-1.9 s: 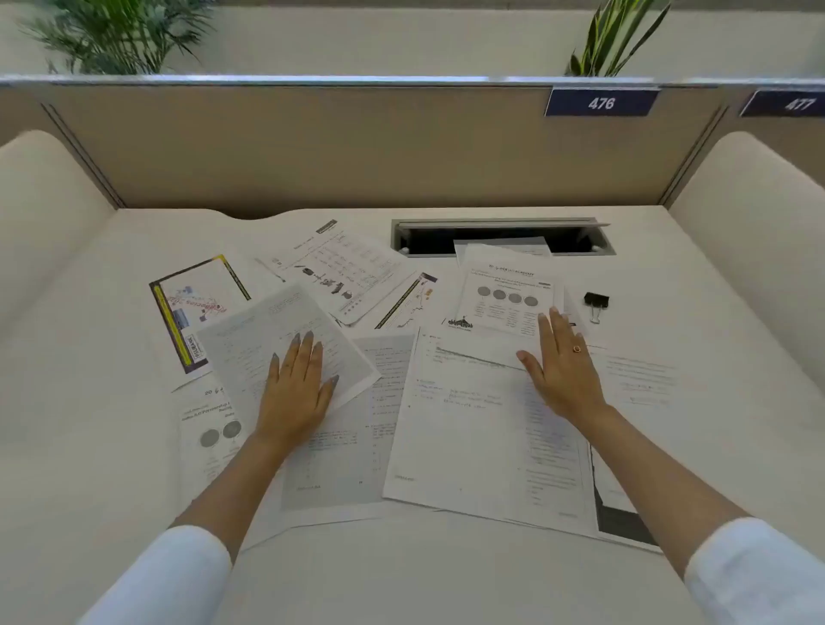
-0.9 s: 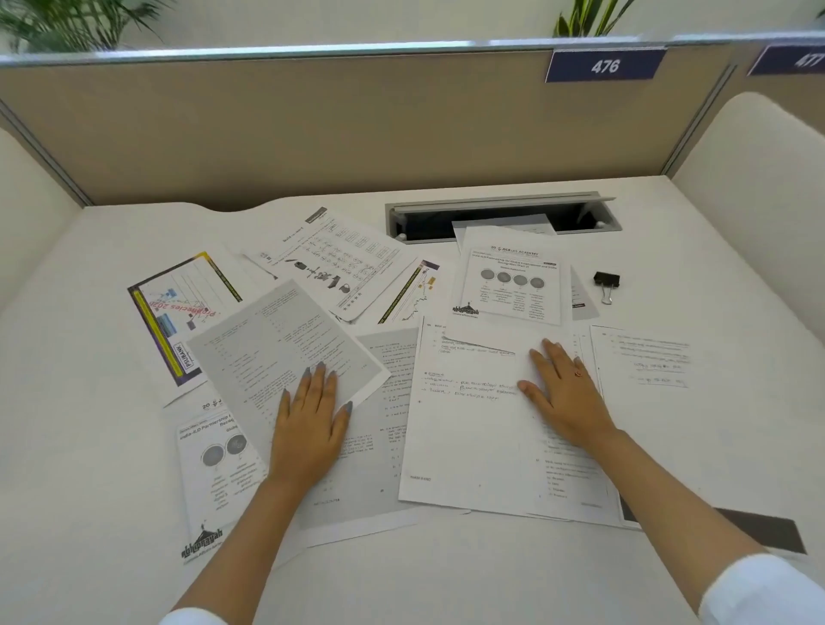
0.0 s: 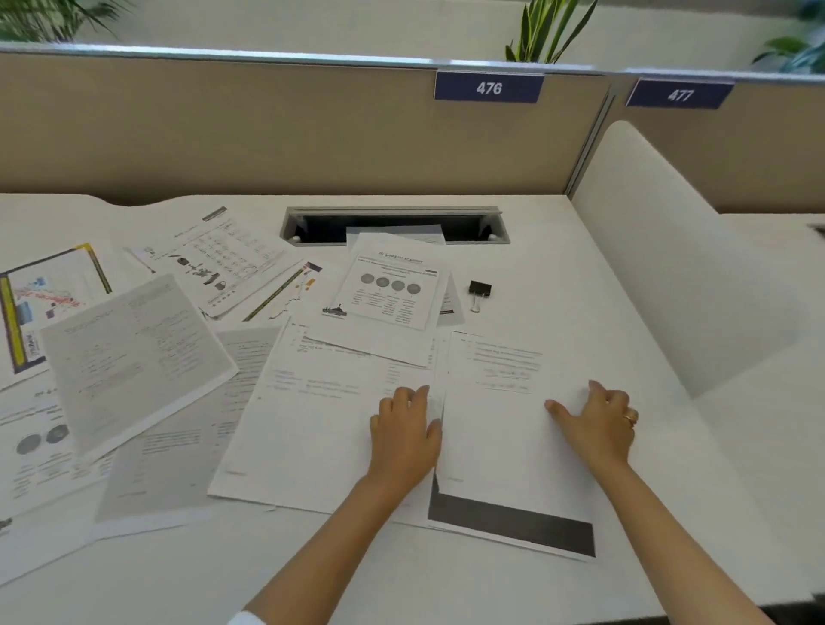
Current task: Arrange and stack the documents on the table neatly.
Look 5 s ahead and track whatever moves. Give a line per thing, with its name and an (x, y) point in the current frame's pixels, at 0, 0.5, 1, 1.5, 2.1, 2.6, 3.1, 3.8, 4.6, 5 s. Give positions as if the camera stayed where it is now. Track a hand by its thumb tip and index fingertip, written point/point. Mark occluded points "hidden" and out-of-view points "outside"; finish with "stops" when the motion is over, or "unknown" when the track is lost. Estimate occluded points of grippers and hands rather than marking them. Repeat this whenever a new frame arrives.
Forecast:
white sheet with black band: (509, 438) (515, 441) (506, 431) (336, 359) (310, 366) (305, 365) (302, 417) (309, 442) (318, 436) (316, 437)
sheet with four grey circles: (387, 295) (387, 295) (387, 295) (387, 295) (390, 293) (402, 226) (331, 321) (315, 356) stops
white two-column text sheet: (412, 380) (412, 380) (412, 380) (412, 380) (412, 380) (412, 380) (412, 380) (390, 403) (394, 363) (403, 364)
left hand: (436, 416)/(425, 383) (462, 413)/(445, 398) (445, 396)/(444, 409) (272, 342)/(277, 351) (248, 351)/(252, 365) (244, 348)/(251, 352) (237, 344)/(244, 366) (250, 353)/(253, 358) stops
right hand: (550, 405)/(594, 388) (551, 406)/(581, 393) (540, 391)/(576, 381) (445, 335)/(472, 325) (400, 321)/(435, 316) (452, 227)/(452, 239) (384, 326)/(382, 334) (403, 392)/(423, 370) (441, 358)/(457, 333) (459, 340)/(471, 342)

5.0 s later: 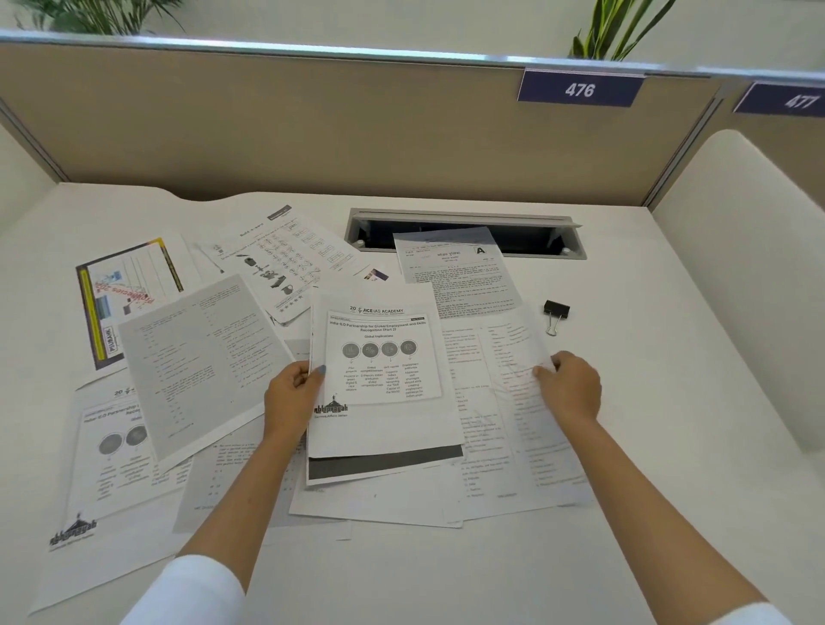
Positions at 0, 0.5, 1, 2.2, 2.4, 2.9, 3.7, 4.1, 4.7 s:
white sheet with black band: (387, 461) (388, 462) (387, 465) (380, 441) (379, 441) (384, 440) (395, 444) hidden hidden
white two-column text sheet: (509, 410) (503, 258) (388, 371) (381, 353) (381, 352) (382, 352) hidden hidden hidden
exam cover sheet marked A: (458, 276) (458, 276) (458, 276) (449, 269) (443, 269) (455, 202) (355, 337) (371, 317) (416, 270)
left hand: (321, 366)/(324, 371) (321, 368)/(325, 370) (303, 356)/(312, 387) (320, 344)/(324, 346) (320, 344)/(323, 344) (320, 345)/(323, 348) (329, 349)/(327, 349) (332, 328)/(332, 325) (393, 288)/(387, 272)
right hand: (538, 368)/(550, 370) (567, 208)/(558, 217) (441, 334)/(434, 314) (471, 316)/(525, 298) (495, 300)/(511, 306) (549, 220)/(547, 225) (445, 354)/(445, 359) (442, 320)/(466, 313) (443, 301)/(446, 275)

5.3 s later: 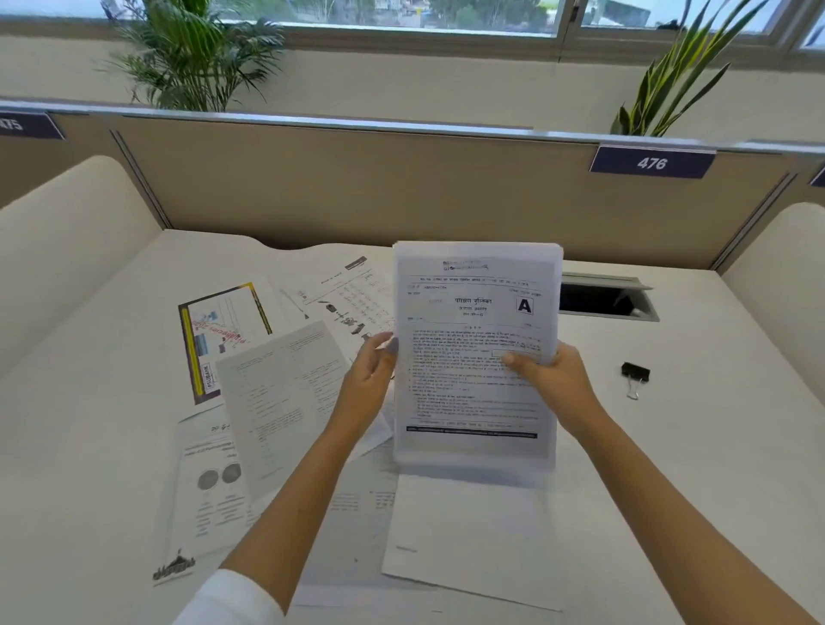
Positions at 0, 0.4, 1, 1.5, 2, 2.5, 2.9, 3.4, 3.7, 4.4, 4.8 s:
exam cover sheet marked A: (474, 358) (423, 413) (421, 434) (420, 435) (420, 436) (480, 443) hidden hidden hidden hidden hidden
grey question sheet: (290, 406) (291, 406) (309, 399) (313, 401) (321, 278) (406, 415) (418, 436) (421, 436) (422, 437) (419, 436) (450, 501)
diagram sheet with purple and yellow border: (222, 332) (222, 332) (222, 332) (222, 332) (222, 332) (222, 332) (222, 332) (261, 319) (260, 315) (314, 316) (375, 392)
left hand: (398, 342)/(397, 332) (306, 412)/(271, 388) (327, 415)/(289, 375) (275, 387)/(258, 363) (250, 244)/(256, 247) (350, 362)/(349, 351) (340, 392)/(325, 370) (288, 374)/(289, 345) (281, 375)/(287, 356) (330, 373)/(339, 350) (410, 471)/(425, 459)
right hand: (503, 357)/(506, 342) (442, 402)/(457, 383) (440, 424)/(463, 406) (441, 424)/(460, 406) (448, 421)/(462, 408) (488, 387)/(476, 397) (455, 417)/(468, 406) (452, 416)/(465, 405) (453, 416)/(466, 404) (453, 417)/(466, 405) (479, 391)/(473, 403)

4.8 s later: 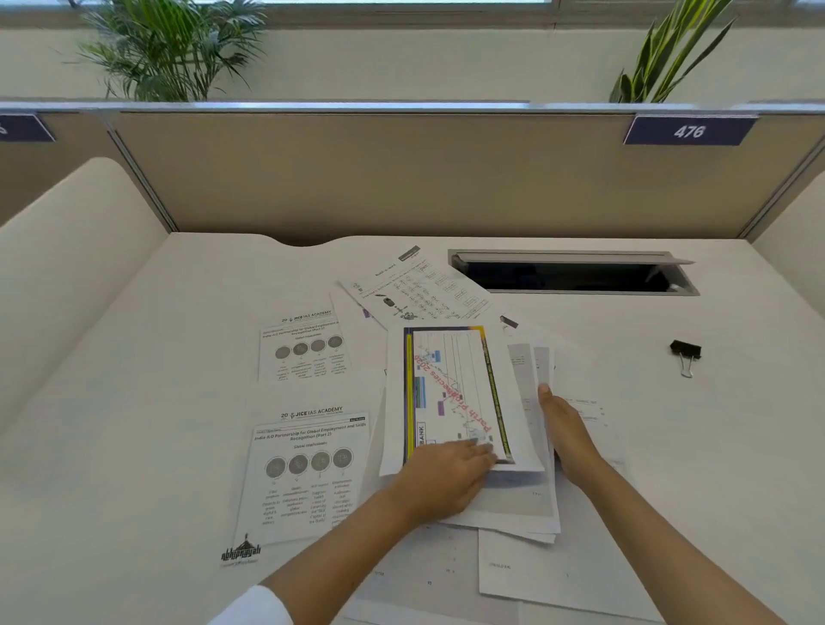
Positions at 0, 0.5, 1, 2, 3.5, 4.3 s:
diagram sheet with purple and yellow border: (455, 397) (473, 408) (493, 345) (490, 353) hidden hidden
picture worksheet: (419, 290) (419, 290) (394, 264) (425, 179) (480, 304) hidden
diagram sheet with yellow stripe: (367, 322) (367, 322) (367, 322) (367, 322) (398, 288) (481, 336)
left hand: (484, 471)/(493, 457) (424, 399)/(430, 386) (383, 327)/(372, 313) (378, 241)/(378, 242) (362, 295)/(368, 308) (426, 320)/(412, 295)
right hand: (539, 383)/(527, 394) (525, 400)/(533, 386) (542, 338)/(547, 332) (533, 338)/(542, 337) (523, 344)/(537, 340) (554, 321)/(538, 338)

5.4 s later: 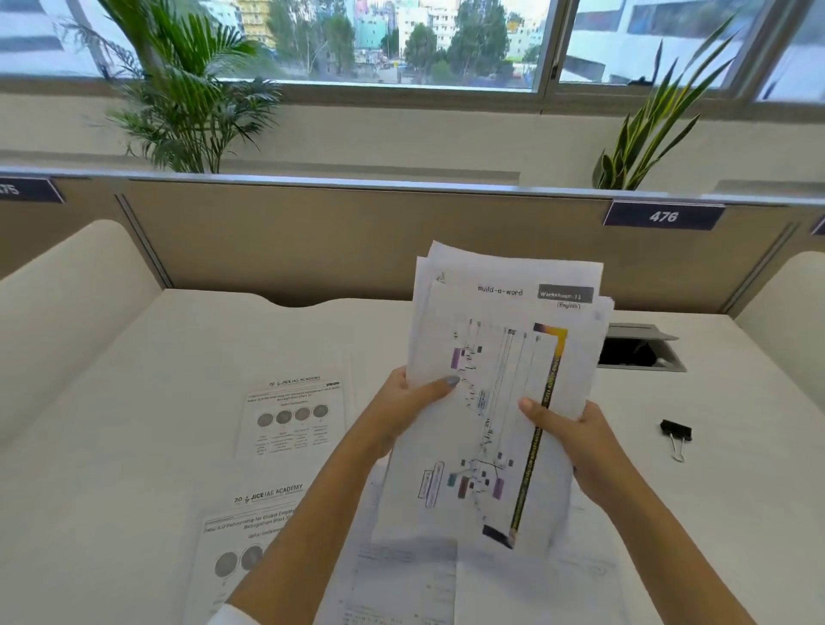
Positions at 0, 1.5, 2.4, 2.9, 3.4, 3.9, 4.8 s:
diagram sheet with yellow stripe: (487, 425) (458, 404) (417, 503) (414, 476) (421, 477) (423, 481) hidden
white sheet with handwritten notes: (541, 586) (541, 586) (540, 564) (534, 513) (538, 506) (558, 418) (427, 471)
left hand: (456, 377)/(455, 369) (422, 413)/(414, 398) (385, 520)/(372, 499) (378, 491)/(363, 473) (382, 493)/(368, 476) (382, 497)/(372, 480) (379, 489)/(376, 480)
right hand: (524, 400)/(522, 385) (502, 416)/(512, 402) (496, 557)/(513, 534) (503, 495)/(498, 472) (545, 498)/(585, 496) (603, 386)/(601, 390) (481, 459)/(482, 456)

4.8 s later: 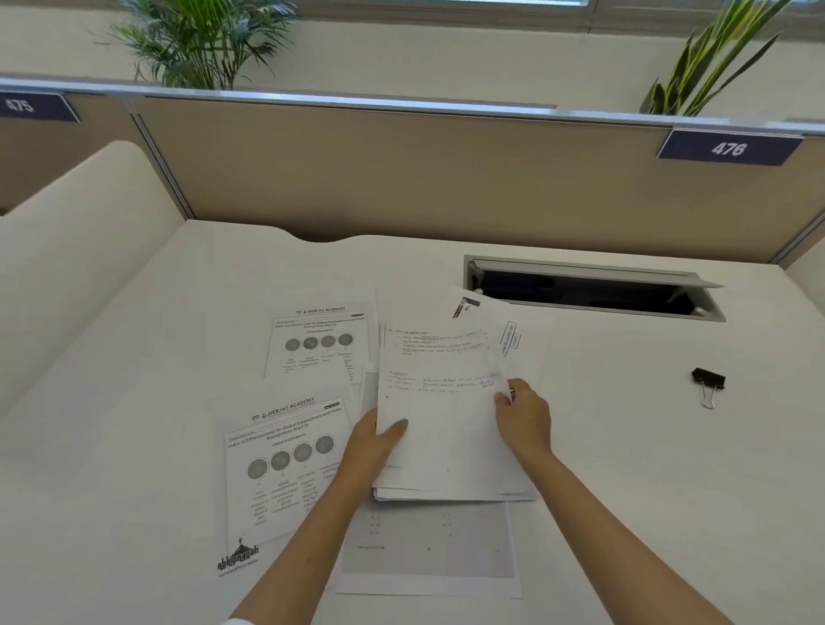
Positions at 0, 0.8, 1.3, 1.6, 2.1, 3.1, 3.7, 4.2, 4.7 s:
white sheet with handwritten notes: (449, 406) (448, 406) (448, 426) (436, 487) hidden hidden hidden hidden hidden
diagram sheet with yellow stripe: (490, 320) (500, 321) (568, 262) (468, 381) (455, 406) (502, 438) (503, 437) hidden hidden
grey question sheet: (428, 539) (428, 539) (428, 539) (428, 539) (428, 539) (402, 489) (439, 300) (490, 434) (490, 433)
left hand: (406, 417)/(403, 410) (405, 421)/(400, 407) (408, 425)/(403, 410) (374, 394)/(400, 405) (407, 422)/(398, 406) (388, 436)/(367, 433) (378, 284)/(388, 295) (431, 406)/(410, 356) (385, 437)/(346, 397)
right hand: (507, 395)/(507, 393) (533, 361)/(536, 373) (641, 265)/(632, 271) (530, 378)/(523, 366) (511, 402)/(519, 398) (546, 442)/(546, 436) (548, 441)/(547, 438) (562, 412)/(543, 445) (538, 438)/(545, 448)

